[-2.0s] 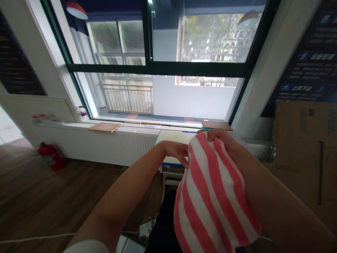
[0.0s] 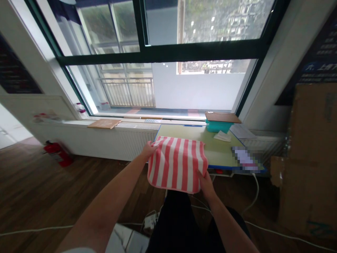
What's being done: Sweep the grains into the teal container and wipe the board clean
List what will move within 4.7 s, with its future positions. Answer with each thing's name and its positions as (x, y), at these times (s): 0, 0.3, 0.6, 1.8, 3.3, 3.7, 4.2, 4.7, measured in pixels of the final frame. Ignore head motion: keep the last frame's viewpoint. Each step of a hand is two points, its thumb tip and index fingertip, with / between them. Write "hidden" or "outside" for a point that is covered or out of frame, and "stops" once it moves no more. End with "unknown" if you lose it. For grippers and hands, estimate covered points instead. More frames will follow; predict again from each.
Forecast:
red and white striped towel: (177, 164) (178, 160) (179, 163) (177, 156) (175, 135) (177, 145) (184, 157) (185, 149)
left hand: (158, 146)/(152, 142) (155, 156)/(152, 151) (161, 149)/(157, 143) unknown
right hand: (198, 170)/(198, 166) (196, 170)/(199, 166) (197, 171)/(198, 168) (180, 153)/(182, 148) (177, 127)/(180, 124) (180, 136)/(182, 132) (190, 153)/(190, 146) (192, 139)/(193, 134)

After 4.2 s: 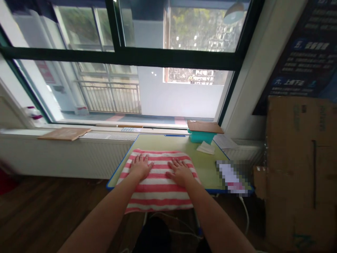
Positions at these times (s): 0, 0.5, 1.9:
red and white striped towel: (160, 178) (165, 164) (171, 190)
left hand: (153, 163)/(147, 155) (162, 146)/(156, 142) (164, 167)/(158, 159)
right hand: (167, 172)/(169, 162) (172, 152)/(174, 146) (180, 177)/(184, 166)

